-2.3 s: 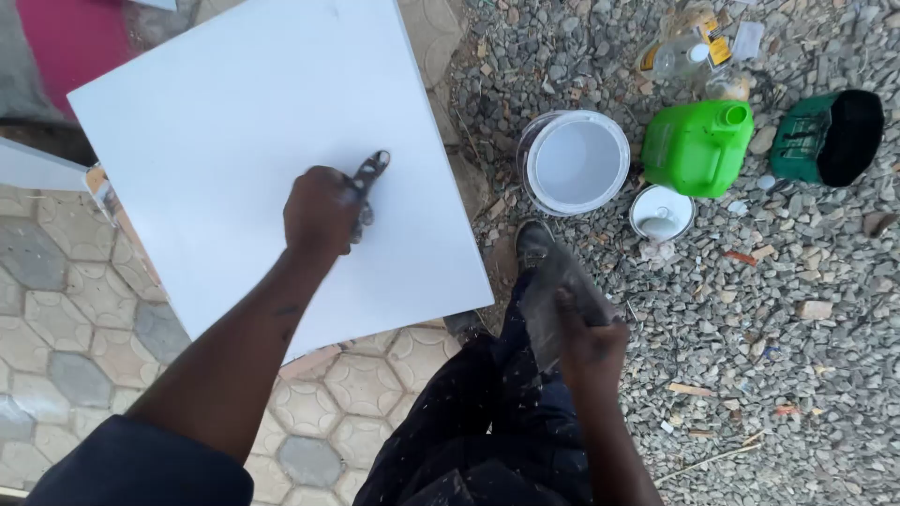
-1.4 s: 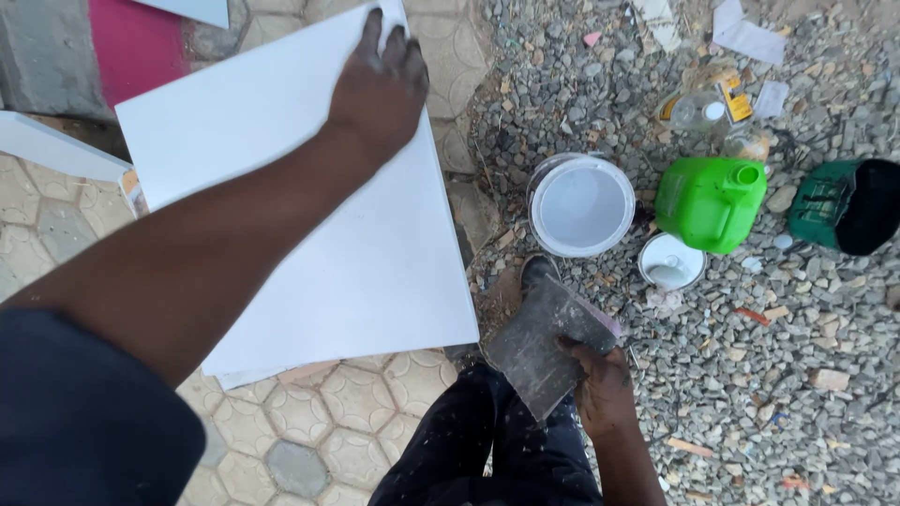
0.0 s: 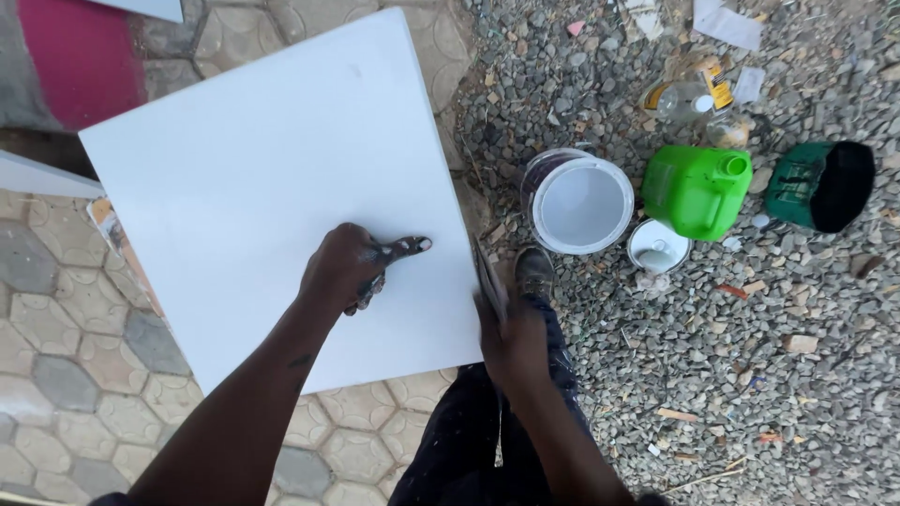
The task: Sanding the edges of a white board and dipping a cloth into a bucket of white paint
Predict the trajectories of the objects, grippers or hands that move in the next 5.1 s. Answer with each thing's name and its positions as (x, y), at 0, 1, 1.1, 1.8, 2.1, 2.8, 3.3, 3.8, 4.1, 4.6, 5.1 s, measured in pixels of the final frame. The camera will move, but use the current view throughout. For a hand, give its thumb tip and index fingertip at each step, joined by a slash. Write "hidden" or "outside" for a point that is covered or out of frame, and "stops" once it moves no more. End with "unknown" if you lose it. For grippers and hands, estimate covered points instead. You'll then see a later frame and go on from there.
white square board: (288, 211) (297, 219) (300, 214) (310, 182) (313, 190) (309, 197) (314, 199) (320, 194) (316, 200) (309, 200) (318, 191)
folded gray sandpaper sheet: (489, 284) (569, 322) (606, 302) (473, 264) (437, 178) (441, 184) (560, 336) (458, 290) (510, 401) (514, 298) (440, 157)
left hand: (396, 262)/(387, 281) (398, 260)/(382, 255) (399, 259)/(384, 270) (402, 244)/(381, 271) (399, 238)/(386, 275) (391, 230)/(375, 263) (393, 224)/(381, 266) (417, 209)/(374, 275) (411, 206)/(371, 272) (376, 224)/(369, 253) (413, 202)/(369, 247)
right hand: (479, 291)/(486, 302) (581, 307)/(577, 316) (621, 273)/(574, 256) (482, 236)/(469, 216) (452, 153)/(443, 134) (455, 152)/(444, 138) (545, 319)/(565, 310) (435, 292)/(455, 306) (482, 397)/(496, 323) (510, 261)/(503, 257) (422, 133)/(426, 146)

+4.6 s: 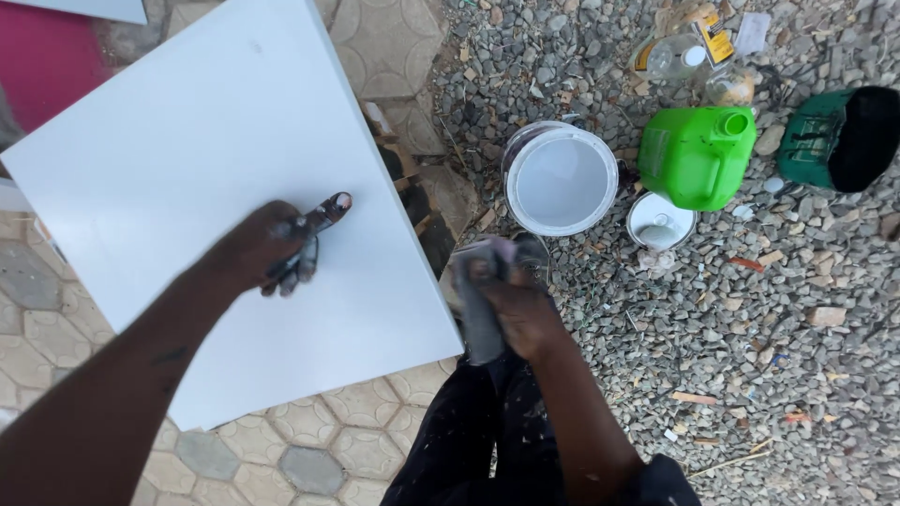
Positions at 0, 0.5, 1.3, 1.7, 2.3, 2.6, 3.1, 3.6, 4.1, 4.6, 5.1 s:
white square board: (236, 208) (232, 197) (191, 211) (203, 214) (218, 225) (214, 224) (217, 219) (217, 223) (207, 221) (206, 217) (203, 210)
folded gray sandpaper sheet: (481, 295) (383, 146) (405, 138) (357, 52) (403, 152) (380, 94) outside (365, 120) (351, 89) (324, 33) (368, 145)
left hand: (318, 227)/(313, 259) (348, 200)/(298, 254) (346, 211)/(296, 240) (340, 220)/(289, 255) (341, 230)/(285, 258) (343, 227)/(289, 259) (341, 220)/(290, 255) (342, 224)/(292, 257) (335, 229)/(288, 257) (325, 234)/(286, 254) (339, 217)/(260, 231)
right hand: (472, 256)/(468, 251) (357, 122)/(369, 136) (359, 95)/(398, 113) (314, 33)/(333, 61) (368, 129)/(362, 141) (364, 55)/(358, 66) outside (329, 111)/(346, 111) (322, 81)/(344, 86) (296, 21)/(320, 28) (351, 135)/(362, 118)

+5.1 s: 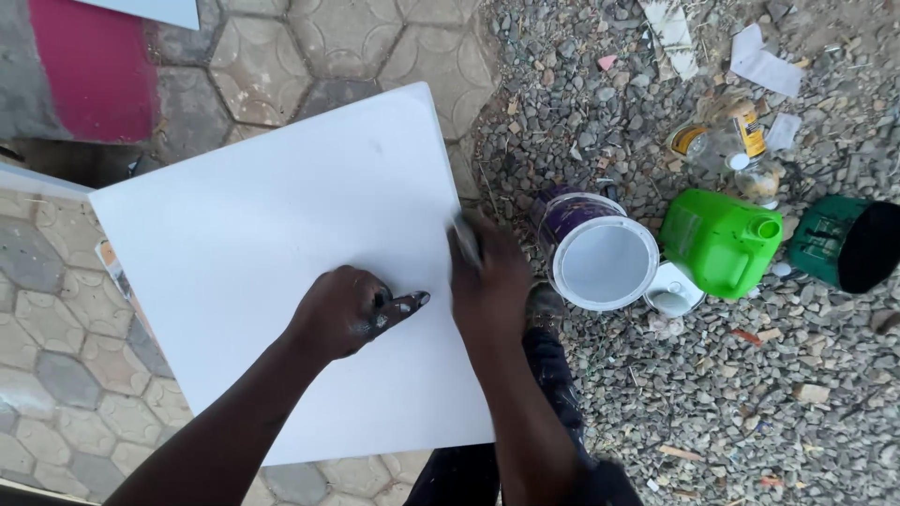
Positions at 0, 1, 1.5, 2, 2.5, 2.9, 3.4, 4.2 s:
white square board: (302, 284) (305, 290) (299, 291) (295, 293) (294, 297) (298, 308) (302, 307) (306, 303)
folded gray sandpaper sheet: (467, 242) (436, 161) (429, 117) (434, 146) (435, 138) (530, 414) (566, 333) (576, 316)
left hand: (424, 299)/(352, 309) (406, 301)/(374, 330) (403, 312)/(378, 339) (403, 309)/(379, 341) (412, 308)/(378, 342) (404, 309)/(382, 342) (454, 265)/(472, 245) (517, 446)/(506, 432)
right hand: (454, 232)/(464, 214) (444, 189)/(439, 142) (443, 148)/(439, 119) (452, 186)/(449, 151) (454, 173)/(443, 141) (539, 436)/(535, 430) (567, 330)/(578, 304) (581, 330)/(574, 333)

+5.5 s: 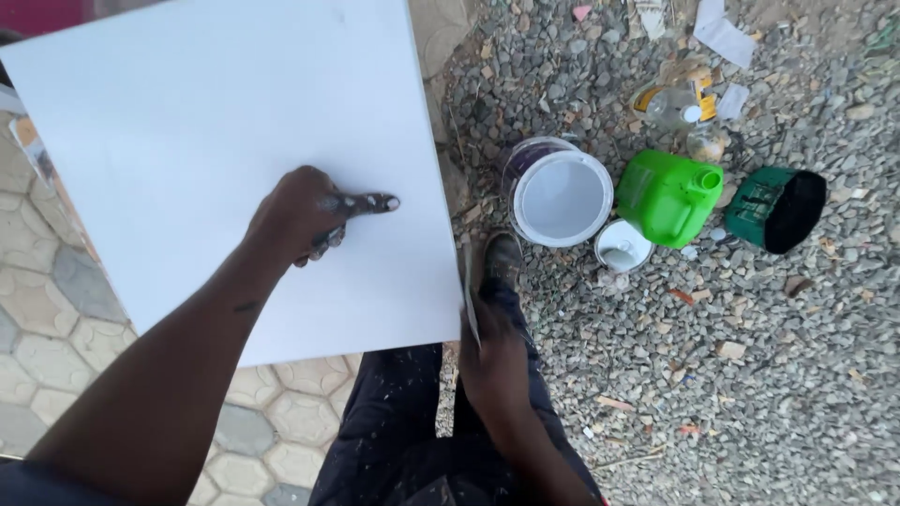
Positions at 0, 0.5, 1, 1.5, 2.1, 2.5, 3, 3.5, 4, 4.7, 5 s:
white square board: (253, 176) (270, 167) (282, 163) (263, 167) (213, 176) (221, 180) (221, 176) (221, 175) (214, 177) (221, 177) (231, 175)
folded gray sandpaper sheet: (470, 292) (478, 288) (437, 177) (435, 161) outside outside outside outside outside outside outside
left hand: (403, 204)/(333, 242) (369, 208)/(350, 238) (365, 203)/(354, 235) (353, 215)/(349, 226) (367, 189)/(322, 233) (372, 189)/(328, 235) (373, 183)/(327, 231) (373, 185)/(330, 231) (363, 180)/(322, 225) (366, 178)/(326, 226) (368, 183)/(331, 226)
right hand: (465, 316)/(465, 299) (471, 310)/(472, 311) (433, 209)/(437, 161) (429, 187)/(429, 162) (387, 22)/outside (340, 5)/outside (386, 20)/outside outside outside outside outside

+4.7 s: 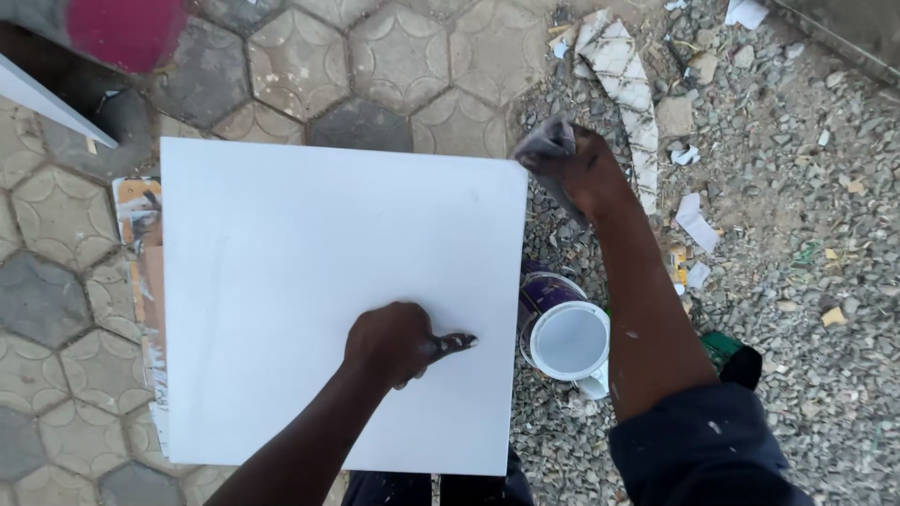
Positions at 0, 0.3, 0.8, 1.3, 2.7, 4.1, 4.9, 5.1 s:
folded gray sandpaper sheet: (548, 155) (548, 150) (579, 191) (542, 154) (527, 219) (538, 155) (550, 152) (567, 162)
right hand: (520, 167)/(533, 155) (512, 158)/(526, 141) (566, 186)/(572, 184) (555, 145)/(545, 142) (523, 233)/(522, 229) (509, 161)/(521, 138) (526, 152)/(530, 139) (538, 164)/(548, 152)

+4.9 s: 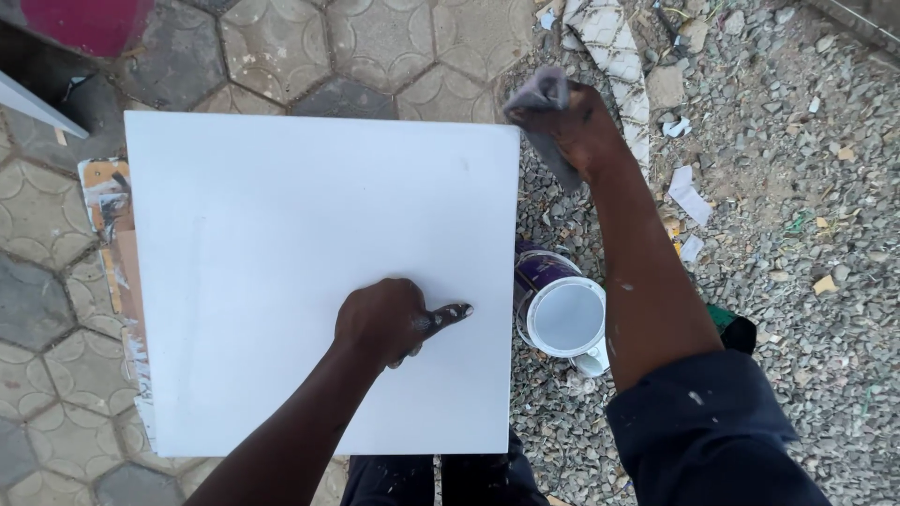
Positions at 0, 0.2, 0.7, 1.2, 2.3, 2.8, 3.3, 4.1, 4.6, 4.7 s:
white square board: (326, 287) (327, 286) (325, 285) (327, 289) (325, 289) (338, 287) (355, 282) (372, 282) (379, 273) (379, 275)
folded gray sandpaper sheet: (543, 115) (561, 125) (526, 120) (546, 144) (521, 262) (526, 300) (525, 240) (532, 207) (522, 285) (524, 305)
left hand: (470, 306)/(410, 352) (470, 305)/(413, 352) (469, 306)/(410, 352) (469, 305)/(411, 354) (467, 311)/(419, 354) (450, 336)/(428, 359) (438, 349)/(436, 358) stops
right hand: (518, 115)/(521, 103) (531, 128)/(541, 116) (499, 124)/(506, 111) (517, 145)/(521, 124) (522, 283)/(521, 275) (525, 288)/(521, 281) (515, 234)/(525, 241) (512, 199)/(526, 209) (509, 278)/(519, 284) (506, 288)/(517, 294)

